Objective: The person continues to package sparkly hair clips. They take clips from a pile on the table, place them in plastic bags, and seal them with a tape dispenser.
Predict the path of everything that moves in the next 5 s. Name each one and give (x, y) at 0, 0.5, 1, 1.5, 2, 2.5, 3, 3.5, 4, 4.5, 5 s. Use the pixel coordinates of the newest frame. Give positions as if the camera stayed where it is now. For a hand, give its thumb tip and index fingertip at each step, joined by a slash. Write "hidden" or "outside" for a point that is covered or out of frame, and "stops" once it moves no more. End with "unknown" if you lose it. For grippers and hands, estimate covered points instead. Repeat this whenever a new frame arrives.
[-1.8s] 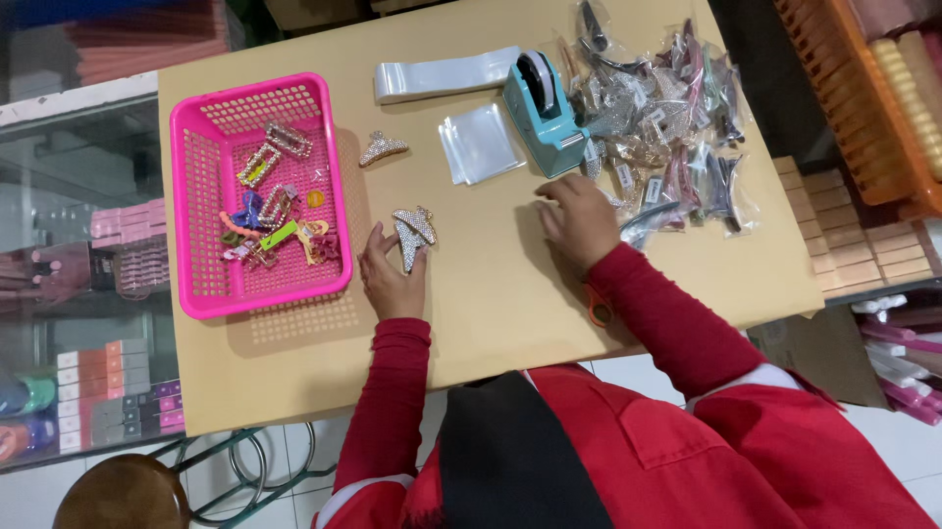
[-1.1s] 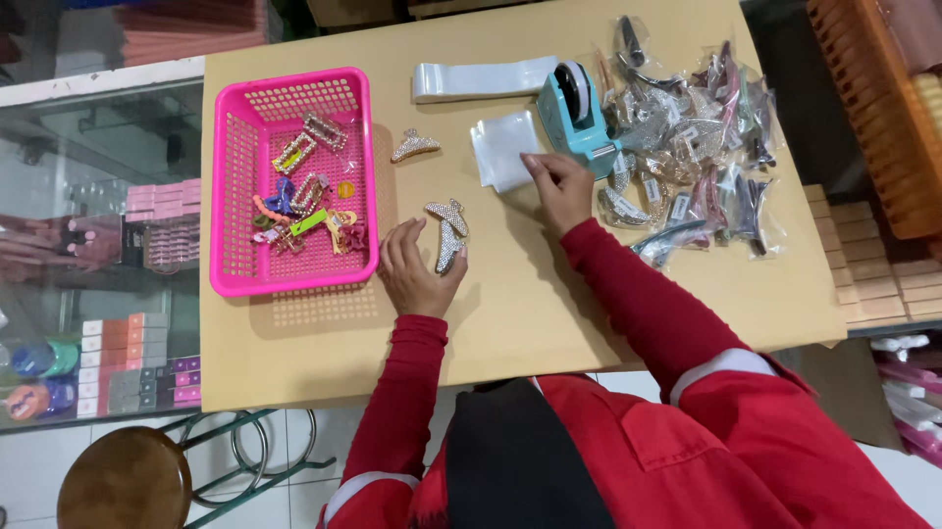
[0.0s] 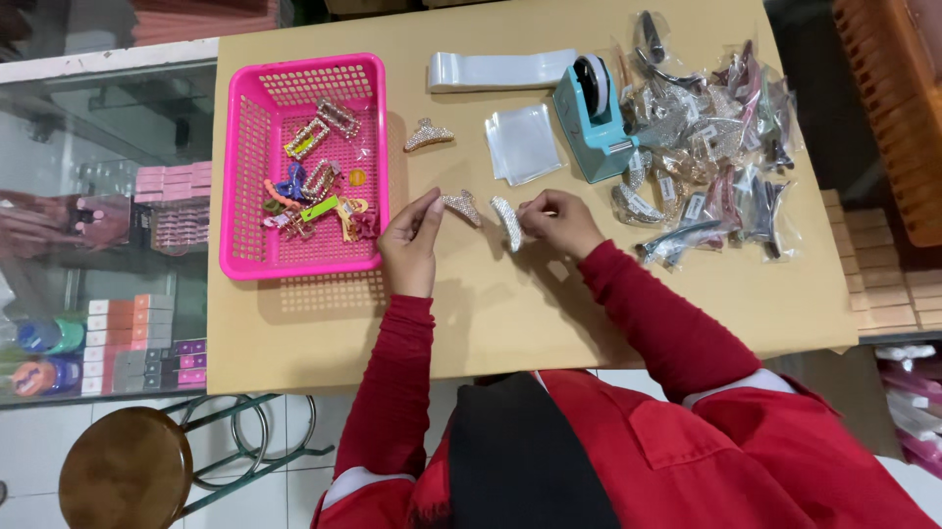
silver rhinestone hair claw clip: (506, 223) (560, 167) (547, 182) (521, 201) (517, 207) (524, 250) (530, 239) (524, 231) (527, 233) (532, 236) (527, 246)
small clear plastic bag: (483, 215) (532, 202) (524, 208) (519, 217) (519, 220) (525, 241) (534, 244) (532, 236) (528, 235) (532, 236) (530, 243)
left hand: (440, 203)/(434, 187) (504, 216)/(494, 210) (505, 221)/(492, 216) (517, 228)/(508, 218) (518, 215)/(516, 208) (531, 230)/(528, 219) (527, 255)/(521, 219) (522, 239)/(515, 215) (532, 242)/(522, 220) (523, 224)/(525, 217) (537, 240)/(528, 220)
right hand: (524, 218)/(525, 215) (569, 179)/(593, 155) (554, 194)/(568, 171) (532, 207)/(537, 196) (530, 209)/(538, 208) (533, 219)/(534, 211) (560, 223)/(558, 213) (548, 218)/(550, 209) (546, 217)/(545, 210) (544, 215)/(548, 208) (551, 226)/(529, 211)

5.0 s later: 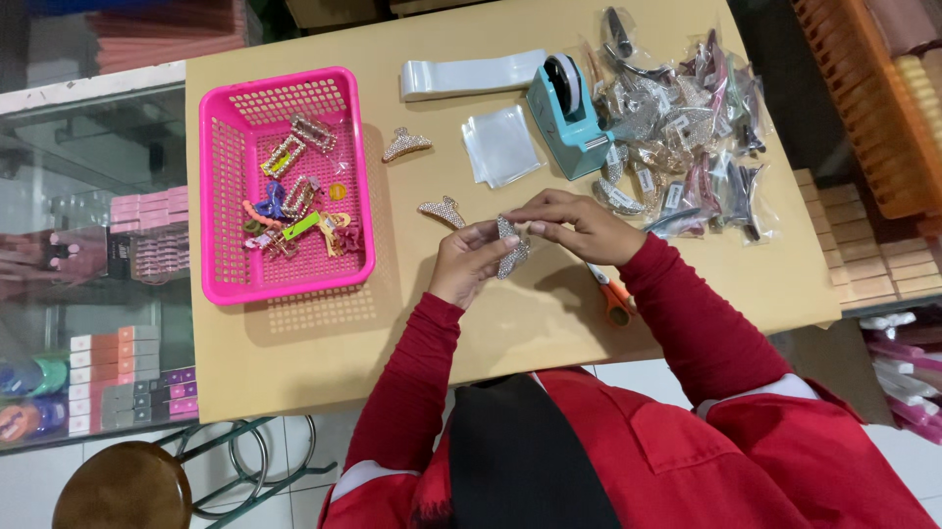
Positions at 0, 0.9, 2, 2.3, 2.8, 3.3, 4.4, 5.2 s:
silver rhinestone hair claw clip: (511, 247) (507, 236) (528, 231) (526, 233) (530, 238) (533, 235) (543, 249) (538, 255)
small clear plastic bag: (514, 244) (510, 237) (527, 228) (526, 230) (530, 236) (533, 235) (543, 248) (540, 254)
left hand: (520, 240)/(510, 221) (518, 241)/(503, 215) (513, 220)/(504, 217) (511, 223)/(504, 219) (516, 228)/(509, 214) (525, 234)/(523, 219) (520, 250)/(519, 238) (524, 265)/(524, 228)
right hand: (532, 225)/(510, 212) (528, 226)/(533, 214) (550, 207)/(552, 184) (532, 219)/(532, 197) (536, 223)/(540, 216) (542, 221)/(543, 210) (553, 230)/(545, 230) (551, 247)/(541, 237)

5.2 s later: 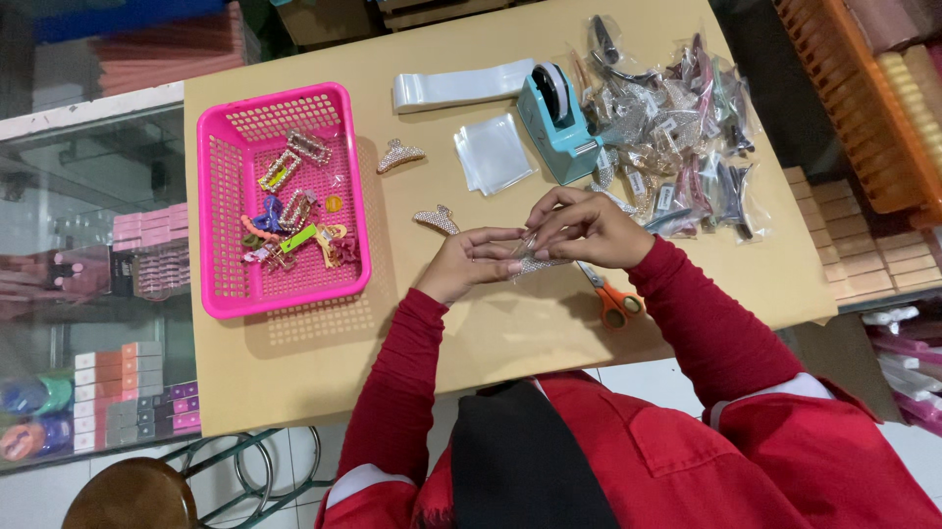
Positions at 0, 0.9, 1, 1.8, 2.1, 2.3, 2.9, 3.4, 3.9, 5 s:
silver rhinestone hair claw clip: (531, 260) (521, 225) (519, 219) (497, 216) (507, 241) (507, 242) (505, 248) (510, 251) (508, 251) (507, 233)
small clear plastic bag: (533, 259) (520, 230) (519, 223) (503, 219) (507, 244) (508, 242) (507, 247) (510, 247) (508, 246) (509, 229)
left hand: (518, 270)/(518, 234) (517, 255)/(496, 214) (514, 246)/(493, 206) (496, 227)/(480, 215) (506, 254)/(489, 246) (501, 272)/(501, 256) (505, 268)/(505, 267) (504, 267)/(498, 263) (499, 259)/(490, 263) (514, 247)/(480, 204)
right hand: (542, 251)/(533, 243) (520, 244)/(520, 207) (521, 234)/(529, 185) (513, 250)/(525, 229) (533, 253)/(535, 250) (530, 262)/(533, 259) (529, 260)/(535, 261) (529, 252)/(535, 253) (527, 245)/(538, 250) (528, 242)/(523, 229)

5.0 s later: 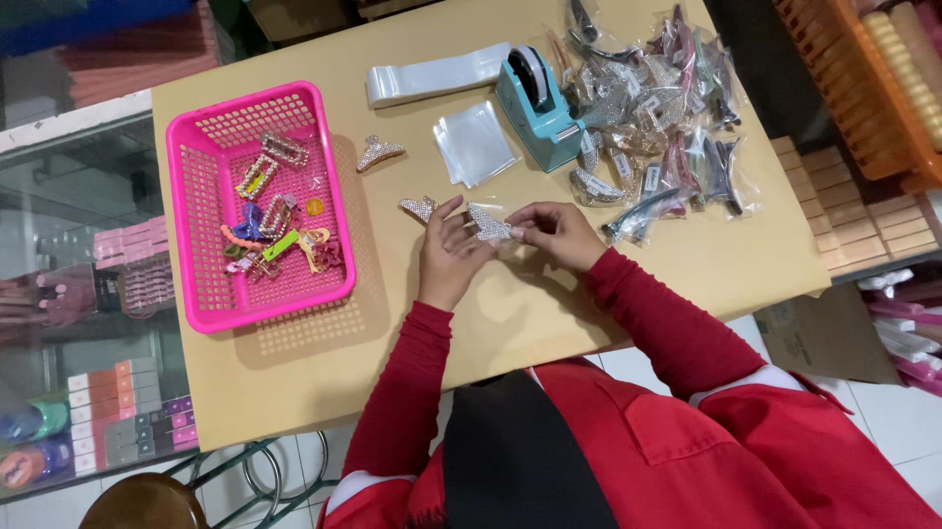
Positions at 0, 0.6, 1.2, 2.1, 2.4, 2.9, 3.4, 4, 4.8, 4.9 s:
silver rhinestone hair claw clip: (492, 226) (483, 223) (482, 233) (489, 218) (491, 216) (496, 220) (493, 219) (484, 219) (475, 201) (469, 200)
small clear plastic bag: (493, 222) (488, 217) (488, 230) (495, 213) (497, 211) (501, 218) (499, 220) (491, 217) (480, 200) (474, 199)
left hand: (499, 241)/(461, 198) (478, 236)/(455, 202) (478, 242)/(458, 207) (484, 232)/(460, 198) (483, 229)/(462, 198) (494, 235)/(475, 201) (493, 237)/(474, 203) (488, 228)/(463, 194) (482, 229)/(453, 196) (478, 227)/(448, 195)
right hand: (513, 234)/(508, 221) (564, 164)/(562, 148) (567, 118)/(567, 122) (574, 147)/(574, 148) (571, 166)/(569, 166) (512, 231)/(493, 210) (508, 235)/(501, 204) (506, 237)/(520, 181) (516, 249)/(510, 188) (523, 238)/(515, 188)

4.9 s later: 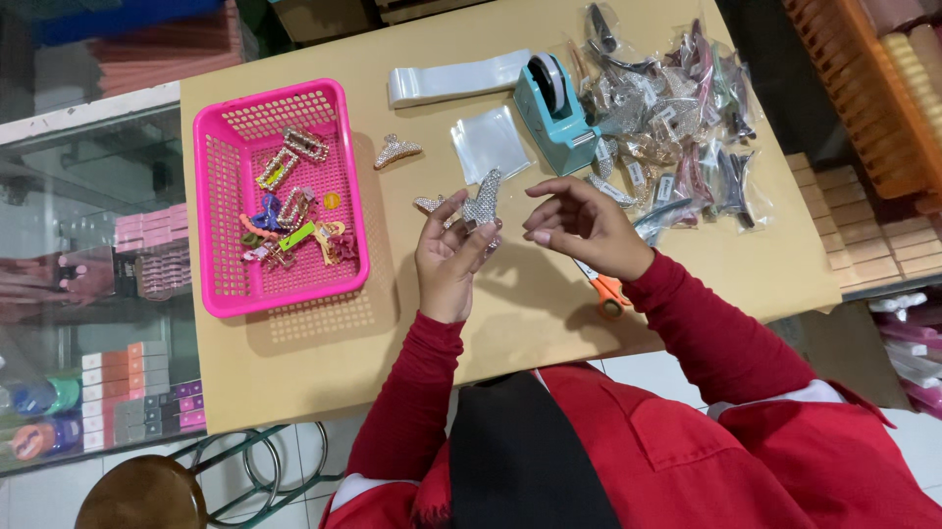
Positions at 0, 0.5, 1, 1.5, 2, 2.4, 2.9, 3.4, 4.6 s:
silver rhinestone hair claw clip: (484, 198) (514, 225) (519, 245) (522, 249) (526, 258) (537, 240) (513, 227) (499, 229) (495, 223)
small clear plastic bag: (489, 198) (517, 229) (520, 246) (523, 249) (527, 258) (537, 240) (516, 226) (502, 226) (498, 220)
left hand: (492, 225)/(463, 194) (511, 245)/(505, 211) (516, 251)/(521, 228) (520, 248)/(528, 232) (526, 264)/(525, 237) (530, 268)/(520, 228) (513, 239)/(504, 225) (490, 224)/(484, 213) (488, 220)/(482, 207)
right hand: (536, 238)/(530, 189) (533, 247)/(518, 234) (540, 248)/(532, 240) (536, 264)/(531, 263) (529, 249)/(526, 248) (523, 252)/(529, 226) (518, 228)/(530, 203) (554, 178)/(549, 177) (589, 150)/(591, 153)

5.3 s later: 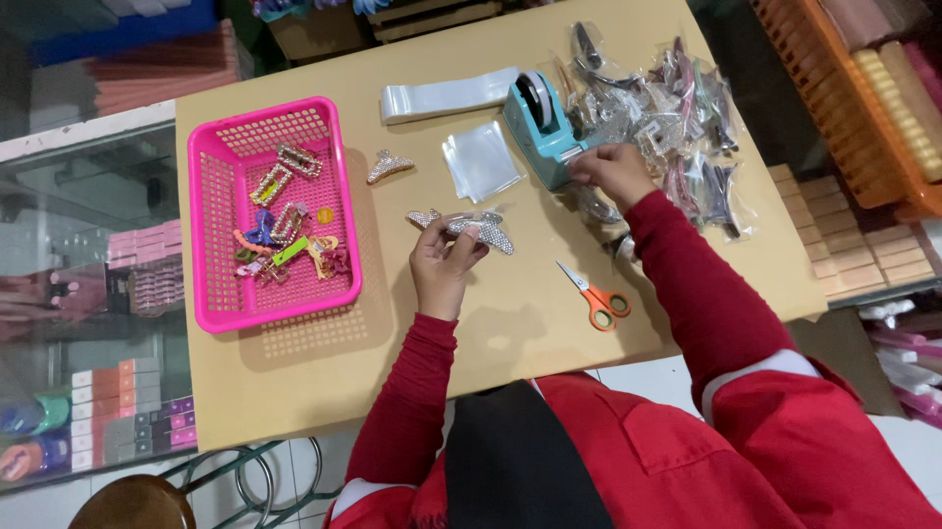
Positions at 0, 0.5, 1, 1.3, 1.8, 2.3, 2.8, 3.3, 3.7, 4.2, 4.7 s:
silver rhinestone hair claw clip: (483, 231) (485, 227) (482, 231) (484, 230) (484, 233) (497, 260) (509, 261) (507, 258) (507, 258) (502, 252) (500, 242)
small clear plastic bag: (486, 228) (486, 225) (484, 228) (485, 227) (486, 232) (499, 259) (510, 259) (509, 257) (508, 256) (503, 252) (500, 242)
left hand: (474, 228)/(465, 219) (479, 227)/(467, 220) (485, 233)/(473, 220) (476, 228)/(465, 219) (475, 223)/(472, 222) (486, 223)/(490, 232) (494, 231)/(496, 236) (489, 233)/(491, 231) (487, 234)/(493, 231) (473, 233)/(483, 219) (490, 239)/(484, 211)
right hand: (571, 165)/(573, 164) (497, 219)/(489, 184) (497, 220)/(509, 204) (496, 220)/(512, 185) (494, 247)/(497, 191) (517, 235)/(508, 234) (522, 240)/(526, 238) (521, 239)/(519, 226) (521, 247)/(525, 245) (518, 282)/(515, 252) (516, 256)/(514, 243)

